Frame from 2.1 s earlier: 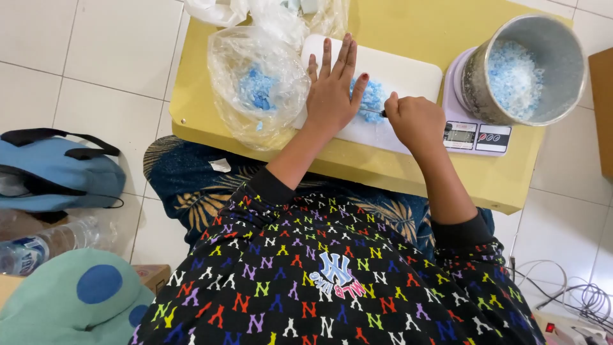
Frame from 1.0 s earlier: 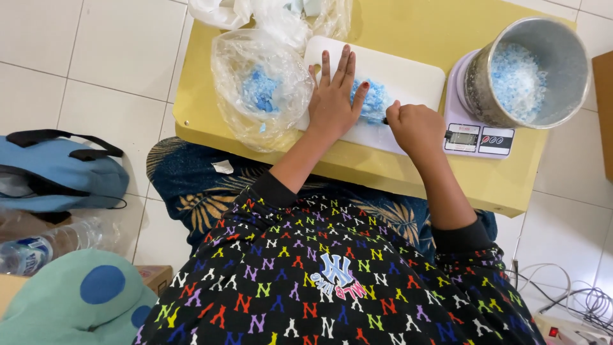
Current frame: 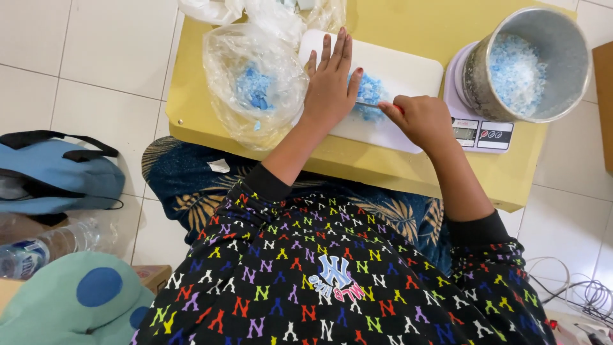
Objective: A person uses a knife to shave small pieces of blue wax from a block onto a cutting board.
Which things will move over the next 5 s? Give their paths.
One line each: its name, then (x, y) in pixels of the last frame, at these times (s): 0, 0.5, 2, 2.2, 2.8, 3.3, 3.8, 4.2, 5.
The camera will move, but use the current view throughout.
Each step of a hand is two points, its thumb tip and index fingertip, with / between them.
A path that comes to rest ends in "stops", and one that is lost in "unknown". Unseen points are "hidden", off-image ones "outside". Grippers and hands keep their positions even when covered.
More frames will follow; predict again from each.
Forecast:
black-handled kitchen knife: (375, 106) (376, 110) (374, 118) (375, 119) (376, 112) stops
left hand: (360, 69)/(349, 36) (353, 75)/(346, 45) (354, 82)/(342, 50) (354, 84)/(343, 51) (359, 80)/(344, 45) (359, 75)/(344, 41) stops
right hand: (382, 106)/(408, 120) (395, 97)/(405, 122) (390, 105)/(402, 131) (391, 106)/(400, 133) (391, 98)/(401, 123) (391, 94)/(406, 121) (389, 94)/(402, 121) stops

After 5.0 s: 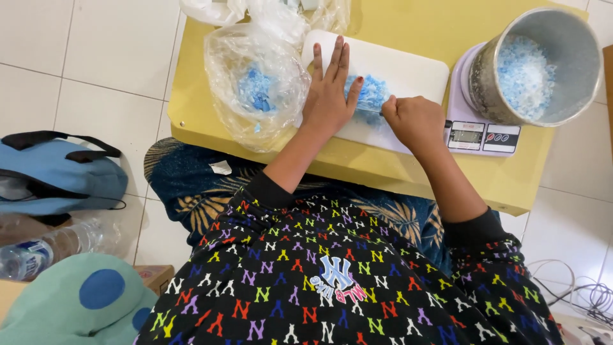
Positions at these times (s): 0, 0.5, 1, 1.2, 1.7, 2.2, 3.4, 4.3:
black-handled kitchen knife: (376, 113) (376, 115) (377, 114) (378, 110) (379, 108) (378, 104) (386, 99) (382, 103)
left hand: (362, 80)/(343, 44) (359, 81)/(347, 49) (361, 81)/(350, 48) (361, 77)/(346, 42) (363, 69)/(350, 37) (370, 64)/(364, 35) (371, 61)/(357, 34) (365, 70)/(354, 42)
right hand: (393, 98)/(406, 128) (391, 100)/(402, 129) (393, 98)/(404, 126) (394, 94)/(408, 123) (390, 91)/(390, 119) (393, 93)/(399, 119) (402, 84)/(411, 110) (398, 90)/(407, 116)

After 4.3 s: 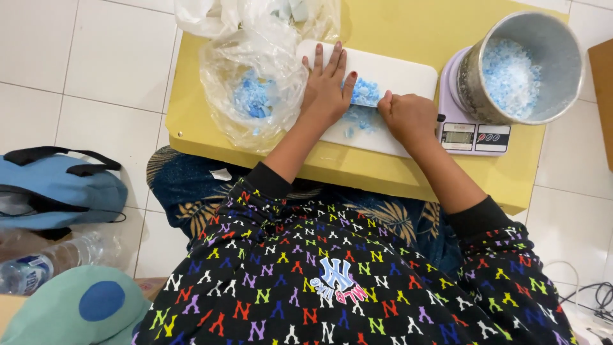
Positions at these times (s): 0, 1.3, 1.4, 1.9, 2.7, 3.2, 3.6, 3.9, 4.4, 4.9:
black-handled kitchen knife: (374, 107) (366, 142) (367, 140) (376, 110) (375, 105) (376, 100) (376, 106) (378, 104) (377, 109) (375, 114)
left hand: (355, 75)/(344, 50) (345, 108)/(338, 74) (346, 107)/(337, 72) (357, 75)/(344, 41) (350, 73)/(338, 45) (347, 72)/(338, 46) (351, 73)/(340, 45) stops
right hand: (388, 94)/(399, 119) (377, 127)/(390, 156) (379, 123)/(390, 151) (392, 94)/(402, 123) (389, 89)/(404, 116) (389, 83)/(408, 111) (389, 87)/(403, 114) (392, 87)/(406, 116) (391, 92)/(403, 121) (392, 99)/(399, 125)

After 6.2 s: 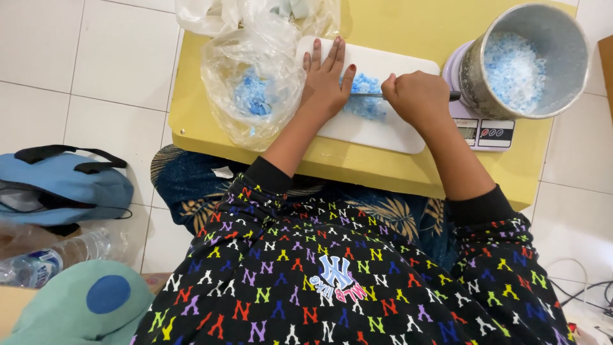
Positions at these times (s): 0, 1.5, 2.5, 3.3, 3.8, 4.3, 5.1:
left hand: (352, 68)/(342, 40) (358, 57)/(344, 29) stops
right hand: (393, 78)/(411, 107) (394, 76)/(406, 106) (387, 86)/(394, 117) (389, 82)/(398, 113) (393, 64)/(407, 96) (390, 73)/(400, 102) (390, 79)/(398, 109)

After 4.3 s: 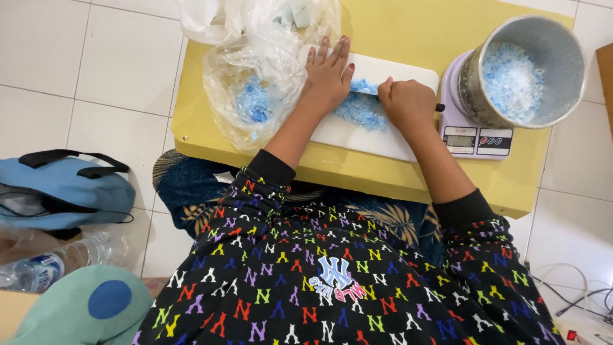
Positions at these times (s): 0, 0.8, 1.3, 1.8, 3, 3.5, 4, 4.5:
black-handled kitchen knife: (374, 95) (374, 100) (376, 74) (380, 97) (380, 101) stops
left hand: (352, 65)/(347, 38) (355, 66)/(349, 39) (358, 42)/(352, 37) (357, 69)/(349, 45) (353, 65)/(343, 41) (350, 72)/(341, 47) stops
right hand: (390, 80)/(400, 109) (390, 86)/(398, 116) (393, 55)/(407, 82) (389, 78)/(404, 110) (396, 86)/(407, 119) (392, 94)/(399, 123) (392, 93)/(401, 125) (395, 90)/(408, 120)

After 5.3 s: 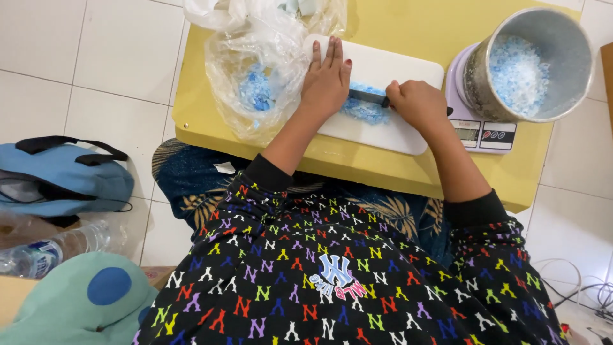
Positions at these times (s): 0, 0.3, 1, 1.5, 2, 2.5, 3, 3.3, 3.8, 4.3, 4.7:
black-handled kitchen knife: (381, 100) (380, 105) (376, 104) (377, 111) (375, 127) (387, 103) (388, 103) (383, 104) (348, 121) (348, 117) (363, 131)
left hand: (348, 62)/(337, 40) (344, 70)/(334, 45) (338, 68)/(332, 40) (342, 70)/(335, 42) (341, 87)/(331, 53) (357, 65)/(345, 31) (351, 62)/(342, 32) (318, 64)/(310, 19) (317, 75)/(297, 28) (317, 69)/(301, 29) (322, 82)/(310, 39)
right hand: (396, 84)/(398, 115) (395, 88)/(409, 119) (392, 87)/(406, 121) (392, 95)/(401, 126) (390, 115)/(401, 144) (407, 90)/(418, 120) (406, 88)/(417, 115) (398, 88)/(404, 128) (356, 124)/(358, 149) (358, 123)/(357, 147) (376, 140)/(378, 166)

